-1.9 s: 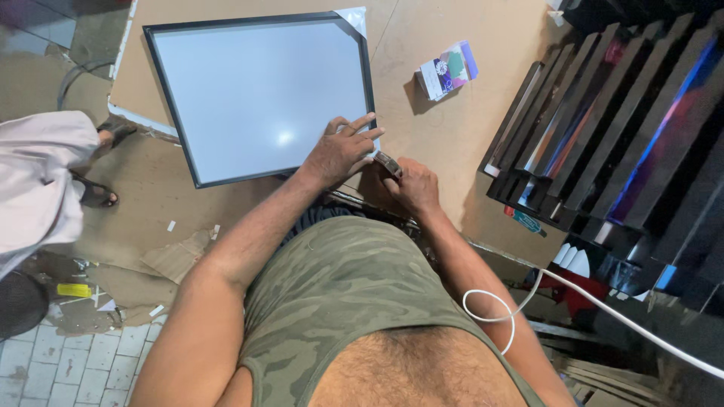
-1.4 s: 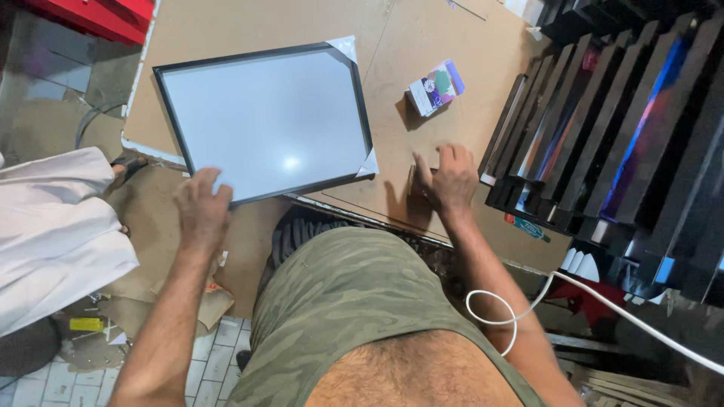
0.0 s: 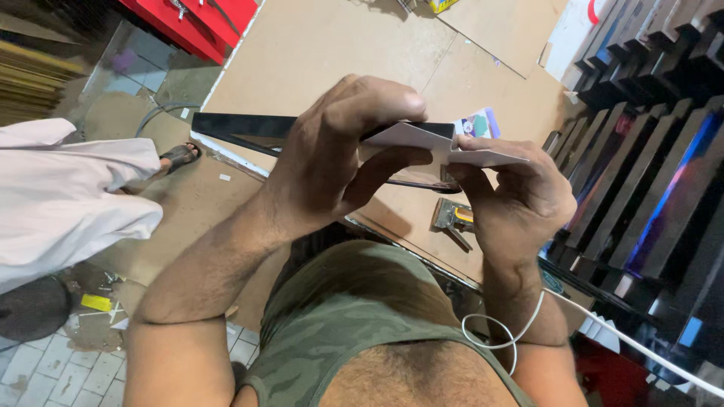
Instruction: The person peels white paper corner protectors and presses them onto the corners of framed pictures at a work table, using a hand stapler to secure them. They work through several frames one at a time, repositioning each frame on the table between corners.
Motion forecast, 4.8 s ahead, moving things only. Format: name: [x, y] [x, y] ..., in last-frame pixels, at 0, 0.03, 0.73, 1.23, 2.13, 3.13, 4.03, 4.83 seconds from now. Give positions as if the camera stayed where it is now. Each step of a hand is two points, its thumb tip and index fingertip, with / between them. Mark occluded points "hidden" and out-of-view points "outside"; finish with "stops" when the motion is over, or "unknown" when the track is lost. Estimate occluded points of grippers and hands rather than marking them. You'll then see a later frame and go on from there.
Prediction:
black framed clock tower picture: [322, 141] [323, 141] [331, 173] [334, 120] [323, 120] [337, 183] [350, 136] [368, 157]
metal staple gun: [455, 218] [455, 218] [465, 215] [468, 214] [409, 197] [459, 220] stops
white paper corner protector: hidden hidden hidden [272, 51] hidden [224, 92] [229, 113] [237, 111]
white paper corner protector: hidden hidden hidden [386, 49] hidden [346, 130] hidden hidden
white paper corner protector: [443, 147] [444, 149] [439, 208] [410, 180] [396, 183] [461, 238] hidden hidden
white paper corner protector: hidden hidden hidden hidden hidden hidden [471, 129] [460, 182]
left hand: [426, 161]/[411, 101] [425, 160]/[413, 109] [423, 224]/[463, 171] [401, 199]/[402, 177] [404, 194]/[405, 179] [307, 252]/[331, 230] [452, 144]/[447, 84] [449, 204]/[478, 145]
right hand: [457, 161]/[486, 147] [457, 162]/[486, 149] [446, 177]/[433, 191] [447, 236]/[465, 210] [397, 204]/[409, 204] [448, 137]/[468, 134] [490, 151]/[515, 139] [475, 155]/[462, 171]

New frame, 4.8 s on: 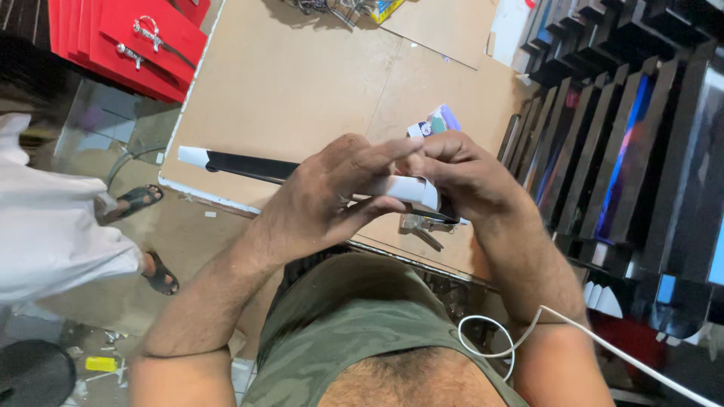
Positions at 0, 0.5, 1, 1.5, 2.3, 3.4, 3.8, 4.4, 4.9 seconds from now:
black framed clock tower picture: [317, 181] [302, 135] [295, 139] [295, 138] [495, 345] outside outside outside outside
metal staple gun: [425, 224] [429, 217] [401, 215] [393, 211] [448, 219] stops
white paper corner protector: [192, 156] [194, 197] [231, 211] [231, 211] [480, 315] [694, 286] [665, 235] [648, 230] hidden
white paper corner protector: hidden [231, 89] [217, 95] [218, 95] [370, 333] hidden hidden [666, 326] outside
white paper corner protector: hidden [375, 88] [362, 90] [362, 90] hidden outside [719, 364] [716, 345] outside
white paper corner protector: [407, 190] [389, 183] [379, 190] [378, 187] [516, 334] outside outside outside hidden
left hand: [398, 214]/[409, 154] [391, 199]/[390, 181] [385, 204]/[385, 188] [384, 199]/[383, 186] [441, 323]/[442, 298] [660, 359]/[640, 315] [652, 310]/[633, 268] [608, 304]/[637, 272] outside/[712, 333]
right hand: [419, 160]/[412, 177] [412, 233]/[424, 204] [395, 217]/[406, 219] [381, 210]/[392, 210] [504, 336]/[530, 302] outside [723, 324]/[723, 312] [686, 337]/[701, 334] [702, 347]/outside

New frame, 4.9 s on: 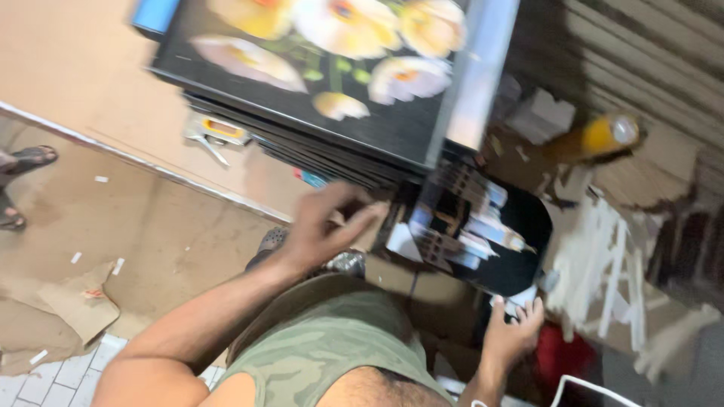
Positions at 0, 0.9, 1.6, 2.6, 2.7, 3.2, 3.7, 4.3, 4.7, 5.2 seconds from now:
black framed flower picture: [328, 57] [315, 20] outside outside outside outside outside outside outside outside
metal staple gun: [217, 132] [217, 132] [217, 132] [217, 132] [217, 132] [217, 132] [217, 132] [217, 132] [217, 132] [183, 119]
left hand: [370, 216]/[359, 204] [108, 116]/[120, 108] outside outside outside outside outside outside outside outside
right hand: [497, 295]/[537, 293] [351, 228]/[361, 210] [137, 101]/[143, 71] [186, 41]/[196, 37] [190, 36]/[194, 36] outside outside outside outside [151, 108]/[161, 83]

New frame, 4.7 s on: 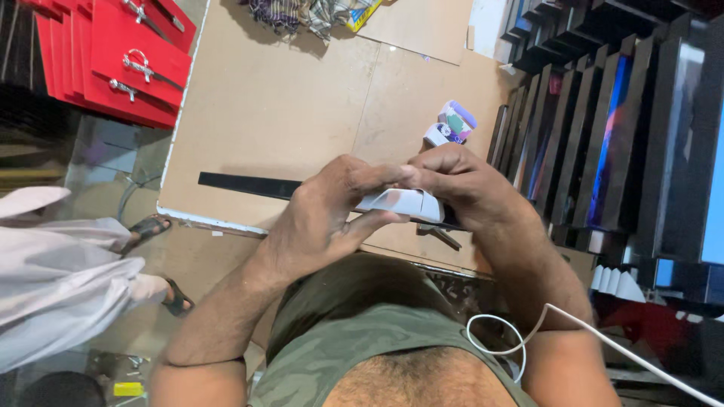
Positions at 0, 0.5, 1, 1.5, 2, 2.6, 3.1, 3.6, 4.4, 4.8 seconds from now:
black framed flower picture: [322, 194] [301, 168] [289, 166] [286, 169] [289, 170] [265, 203] [250, 184] [253, 188] [282, 156] [283, 152]
metal staple gun: [436, 233] [438, 215] [418, 222] [397, 212] [423, 218] [423, 218] [423, 218] [423, 218] [423, 218] [417, 219]
white paper corner protector: [405, 203] [395, 189] [383, 194] [381, 196] [382, 200] [393, 181] hidden hidden [392, 144] [310, 69]
white paper corner protector: hidden hidden hidden hidden hidden [457, 105] [366, 150] [369, 153] [300, 112] [364, 200]
left hand: [398, 223]/[403, 180] [390, 211]/[388, 186] [390, 210]/[386, 197] [389, 208]/[386, 193] [251, 236]/[255, 226] [291, 209]/[272, 173] [347, 170]/[313, 127] [343, 182]/[328, 165] [306, 147]/[294, 100] [367, 210]/[362, 205]
right hand: [411, 172]/[402, 187] [436, 222]/[447, 198] [414, 231]/[421, 229] [390, 219]/[398, 216] [428, 171]/[450, 157] [473, 109]/[474, 110] [391, 155]/[408, 134] [389, 175]/[405, 158] [421, 167]/[432, 160] [420, 240]/[424, 215]

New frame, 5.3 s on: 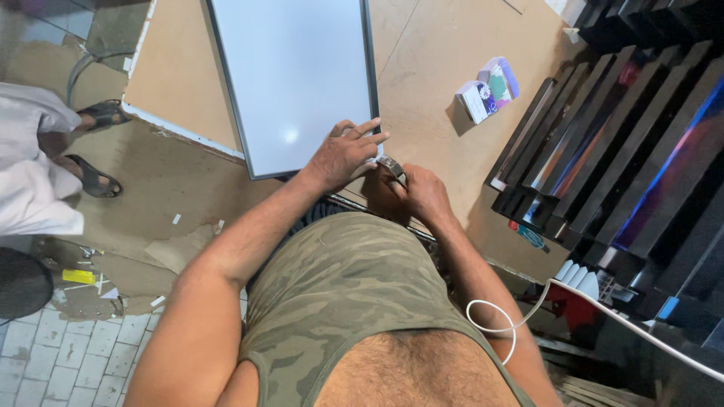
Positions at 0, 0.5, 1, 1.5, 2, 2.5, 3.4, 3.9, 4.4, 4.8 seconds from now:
black framed flower picture: [296, 74] [296, 65] [305, 72] [325, 191] [319, 158] [323, 158] [331, 149] [295, 93] stops
metal staple gun: [393, 170] [398, 179] [437, 192] [437, 192] [437, 192] [437, 192] [437, 192] [428, 190] [409, 174] [415, 184]
white paper corner protector: outside outside outside hidden hidden hidden [128, 131] [195, 21] stops
white paper corner protector: [377, 150] [375, 151] [401, 154] [482, 256] [514, 217] [518, 195] [524, 158] [391, 26] stops
white paper corner protector: hidden hidden hidden hidden [512, 144] [479, 141] [484, 154] [395, 151] [394, 152] [389, 154]
left hand: [383, 166]/[386, 147] [370, 173]/[375, 147] [267, 187]/[276, 176] [358, 213]/[371, 171] [461, 191]/[466, 111] [456, 168]/[457, 149] [454, 190]/[478, 143] [403, 163]/[400, 153] [399, 164]/[405, 148] [374, 175]/[378, 142]
right hand: [384, 179]/[393, 174] [383, 178]/[406, 180] [463, 102]/[479, 92] [477, 92]/[484, 94] [536, 159]/[563, 158] [506, 168]/[523, 157] [506, 162]/[509, 160] [422, 202]/[432, 193] [398, 182]/[404, 176] [399, 181]/[417, 181]

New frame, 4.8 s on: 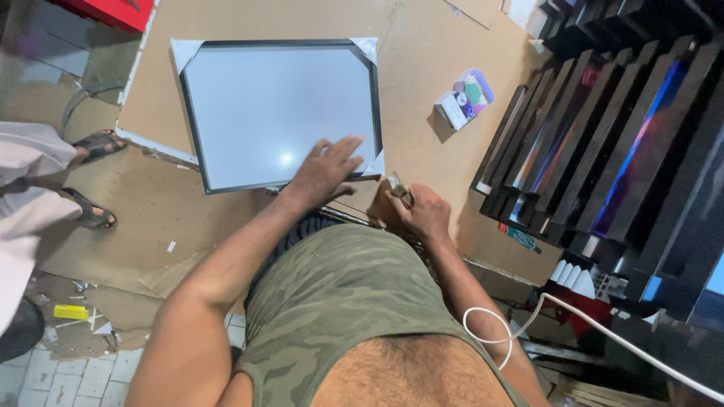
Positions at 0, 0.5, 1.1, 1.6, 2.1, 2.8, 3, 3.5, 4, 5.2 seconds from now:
black framed flower picture: [283, 113] [300, 119] [293, 162] [292, 152] [274, 145] [276, 162] [293, 170] [259, 125] [287, 97] [291, 101]
metal staple gun: [399, 190] [429, 215] [429, 215] [429, 215] [429, 215] [429, 215] [429, 215] [421, 198] [410, 197] [447, 199]
white paper corner protector: [184, 51] [183, 50] [79, 155] [87, 131] [100, 123] [120, 139] [137, 144] [83, 154] [253, 196] [254, 201]
white paper corner protector: [366, 47] [379, 45] hidden hidden hidden hidden hidden hidden [198, 6] [209, 19]
white paper corner protector: [374, 165] [421, 153] [452, 200] [432, 207] hidden hidden hidden [429, 84] outside [343, 8]
white paper corner protector: hidden hidden hidden [496, 57] [402, 119] [405, 173] [403, 191] [379, 142] [371, 168] [368, 177]
left hand: [361, 186]/[363, 155] [216, 203]/[229, 191] [309, 172]/[316, 116] [344, 159]/[361, 105] [387, 153]/[370, 68] [383, 200]/[378, 176] [394, 218]/[398, 177] [372, 176]/[371, 133] [381, 181]/[377, 170] [329, 197]/[325, 182]
right hand: [387, 191]/[404, 191] [454, 112]/[460, 102] [453, 109]/[460, 107] [510, 80]/[511, 80] [422, 143]/[455, 123] [410, 176]/[421, 158] [410, 148]/[398, 173] [421, 176]/[437, 159] [405, 207]/[415, 192] [419, 214]/[446, 202]

